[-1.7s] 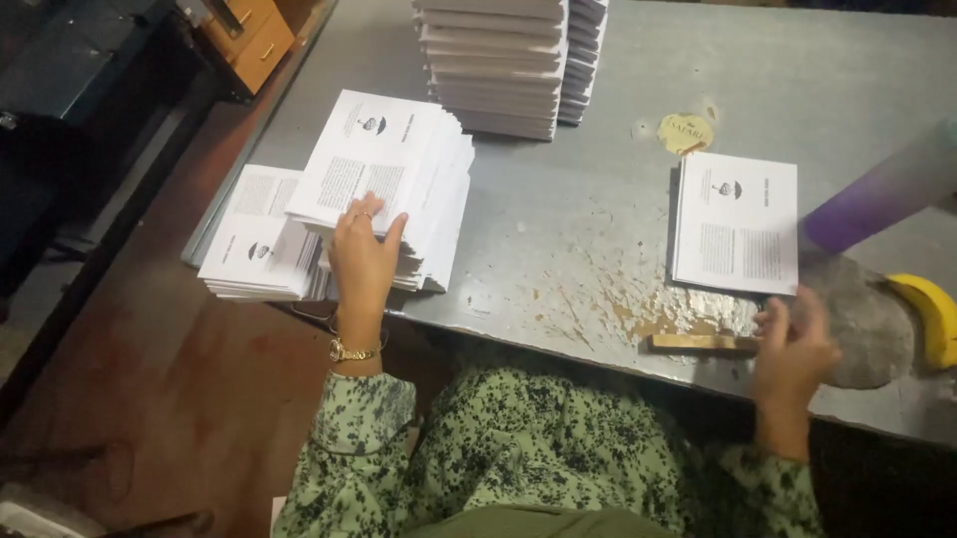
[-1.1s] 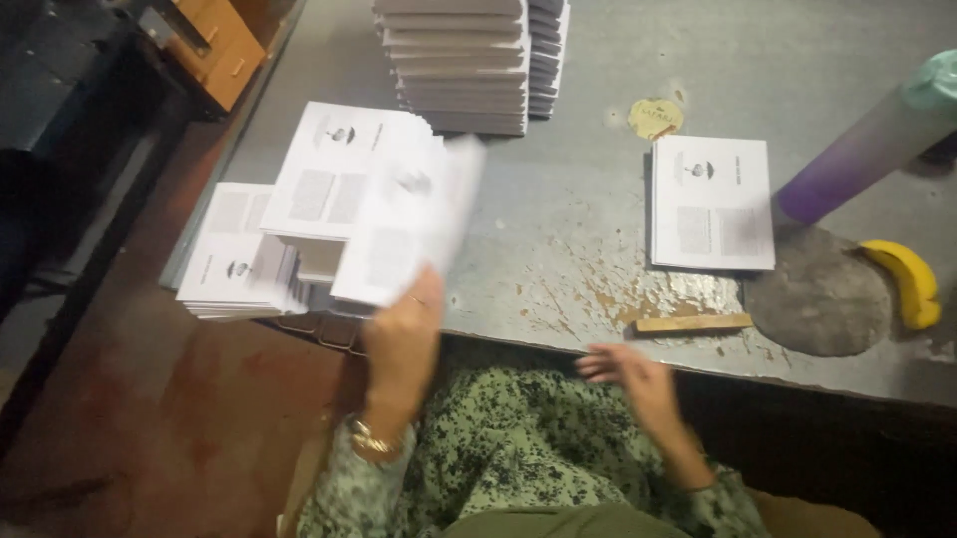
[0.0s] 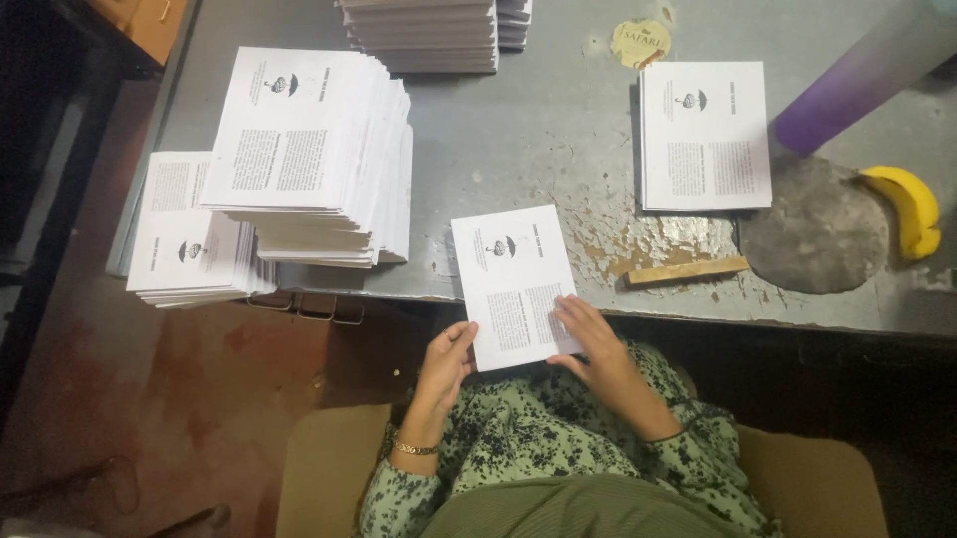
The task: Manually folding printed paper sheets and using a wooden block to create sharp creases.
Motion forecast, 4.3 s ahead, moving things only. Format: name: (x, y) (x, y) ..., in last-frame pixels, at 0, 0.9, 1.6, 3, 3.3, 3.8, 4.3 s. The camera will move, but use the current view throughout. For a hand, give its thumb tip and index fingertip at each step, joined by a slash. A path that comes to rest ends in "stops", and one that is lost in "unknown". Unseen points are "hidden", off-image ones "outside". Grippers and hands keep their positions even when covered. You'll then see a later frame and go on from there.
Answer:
folded printed paper sheet: (516, 287) (519, 275) (520, 281) (530, 278) (519, 276) (566, 256) (559, 265)
left hand: (474, 325)/(479, 323) (474, 320)/(491, 316) (505, 322)/(491, 308) (488, 230)/(489, 211) (467, 268)/(468, 231) (551, 280)/(570, 260) (555, 295)/(567, 261)
right hand: (547, 358)/(550, 314) (564, 342)/(555, 313) (555, 335)/(549, 311) (589, 324)/(580, 300) (577, 326)/(564, 309) (618, 300)/(618, 314) (605, 286)/(641, 269)

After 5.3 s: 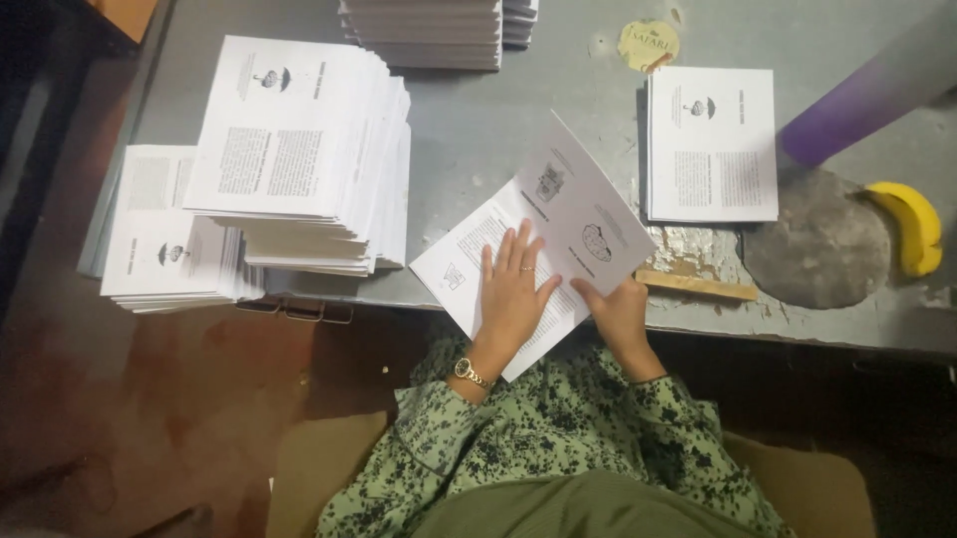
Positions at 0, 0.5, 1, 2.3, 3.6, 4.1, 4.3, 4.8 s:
folded printed paper sheet: (535, 247) (539, 249) (571, 487) (584, 483) (564, 289) (566, 247) (541, 230) (527, 251)
left hand: (559, 273)/(540, 239) (538, 235)/(496, 192) (510, 528)/(539, 493) (507, 510)/(522, 513) (453, 288)/(436, 260) (574, 285)/(576, 252) (556, 258)/(554, 238) (508, 262)/(480, 248)
right hand: (571, 280)/(592, 266) (578, 294)/(600, 275) (636, 501)/(587, 473) (675, 527)/outside (614, 316)/(626, 286) (607, 286)/(599, 286) (580, 291)/(565, 257) (559, 332)/(563, 277)

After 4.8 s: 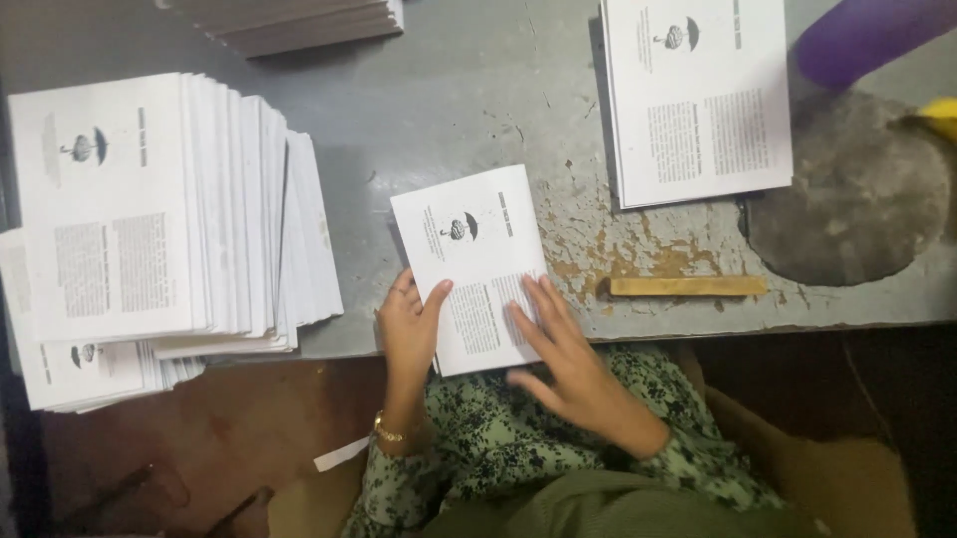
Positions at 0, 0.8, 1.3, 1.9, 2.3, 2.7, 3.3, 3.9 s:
folded printed paper sheet: (473, 269) (488, 351) (488, 363) (494, 357) (489, 360) (486, 366) stops
left hand: (453, 285)/(422, 266) (456, 366)/(441, 354) (448, 374)/(445, 367) (453, 374)/(443, 360) (447, 379)/(435, 361) (437, 378)/(428, 366) (439, 380)/(425, 363) (436, 382)/(419, 366)
right hand: (522, 363)/(513, 306) (546, 382)/(556, 345) (545, 380)/(549, 349) (546, 378)/(552, 349) (547, 380)/(549, 359) (547, 387)/(547, 365) (559, 387)/(555, 365) (559, 390)/(556, 372)

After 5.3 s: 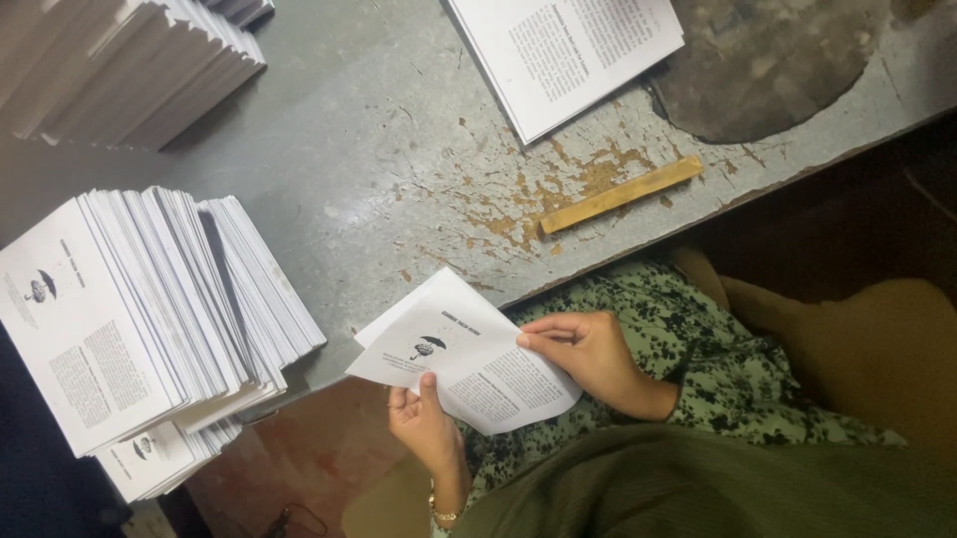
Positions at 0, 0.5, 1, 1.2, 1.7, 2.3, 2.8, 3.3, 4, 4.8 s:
folded printed paper sheet: (464, 353) (464, 353) (467, 352) (467, 350) (462, 350) (428, 298) (417, 253) (394, 232) (392, 243) (426, 276)
left hand: (427, 374)/(407, 363) (427, 374)/(406, 361) (431, 376)/(413, 365) (431, 374)/(413, 363) (427, 375)/(409, 362) (402, 309)/(367, 303) (370, 274)/(351, 250) (352, 258)/(310, 235) (372, 295)/(364, 268) (376, 299)/(313, 283)
right hand: (524, 344)/(518, 330) (521, 346)/(518, 333) (526, 338)/(521, 332) (528, 331)/(519, 320) (525, 332)/(518, 324) (490, 279)/(495, 249) (461, 232)/(472, 210) (450, 199)/(457, 187) (453, 199)/(459, 188) (462, 246)/(468, 222)

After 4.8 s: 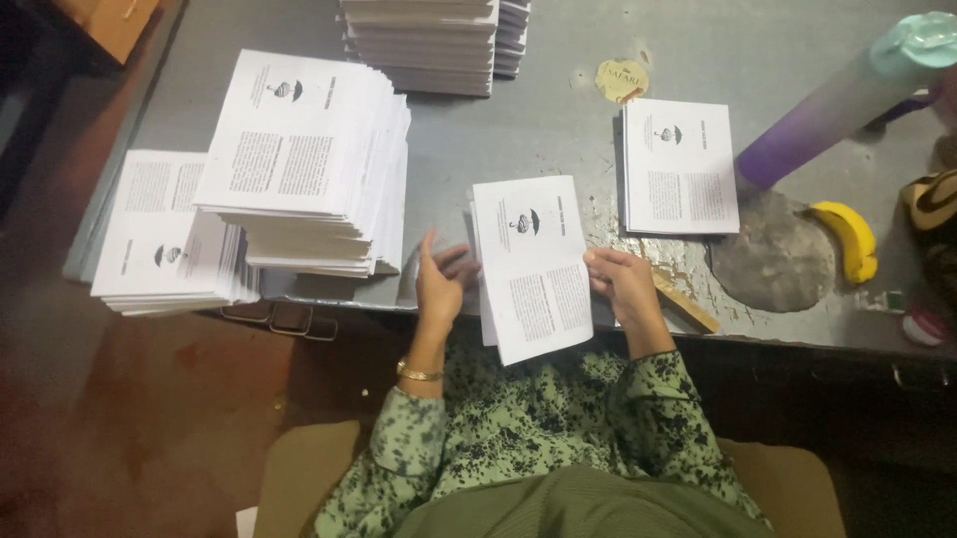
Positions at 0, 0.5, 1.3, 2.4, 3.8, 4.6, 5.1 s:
folded printed paper sheet: (531, 269) (536, 267) (517, 265) (525, 239) stops
left hand: (479, 265)/(435, 230) (492, 266)/(445, 228) (472, 256)/(461, 251) (490, 231)/(475, 216) (489, 232)/(474, 216) (490, 234)/(475, 216) (492, 235)/(466, 190)
right hand: (582, 257)/(584, 250) (586, 254)/(586, 249) (573, 273)/(579, 260) (577, 244)/(580, 239) (601, 247)/(595, 229) (592, 250)/(580, 240) (590, 250)/(579, 241)

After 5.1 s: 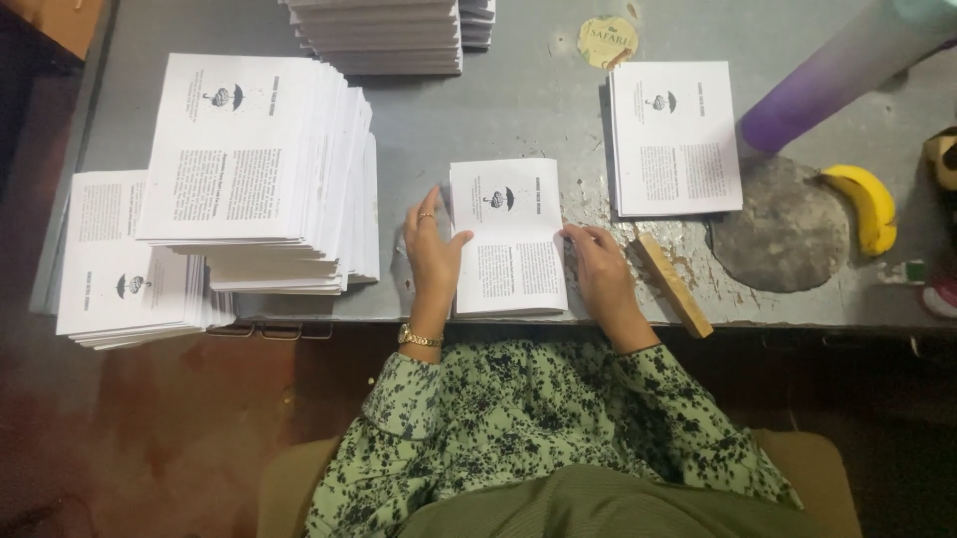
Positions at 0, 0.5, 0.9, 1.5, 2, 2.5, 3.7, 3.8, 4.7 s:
folded printed paper sheet: (507, 236) (507, 240) (509, 242) (507, 239) (507, 241) (507, 237) (484, 286) stops
wooden creasing block: (673, 282) (673, 282) (673, 282) (612, 231) (613, 265) (624, 273) (585, 245) (584, 239) (583, 227)
left hand: (469, 236)/(437, 190) (512, 253)/(536, 239) (525, 263)/(554, 236) (524, 257)/(544, 234) (526, 259)/(543, 233) (547, 283)/(543, 237) (519, 329)/(520, 284) stops
right hand: (577, 244)/(564, 234) (578, 249)/(566, 238) (611, 256)/(606, 238) (573, 236)/(568, 226) (584, 270)/(569, 263) (596, 283)/(574, 275) (557, 242)/(544, 235) (555, 234)/(543, 227) (550, 220)/(542, 220)

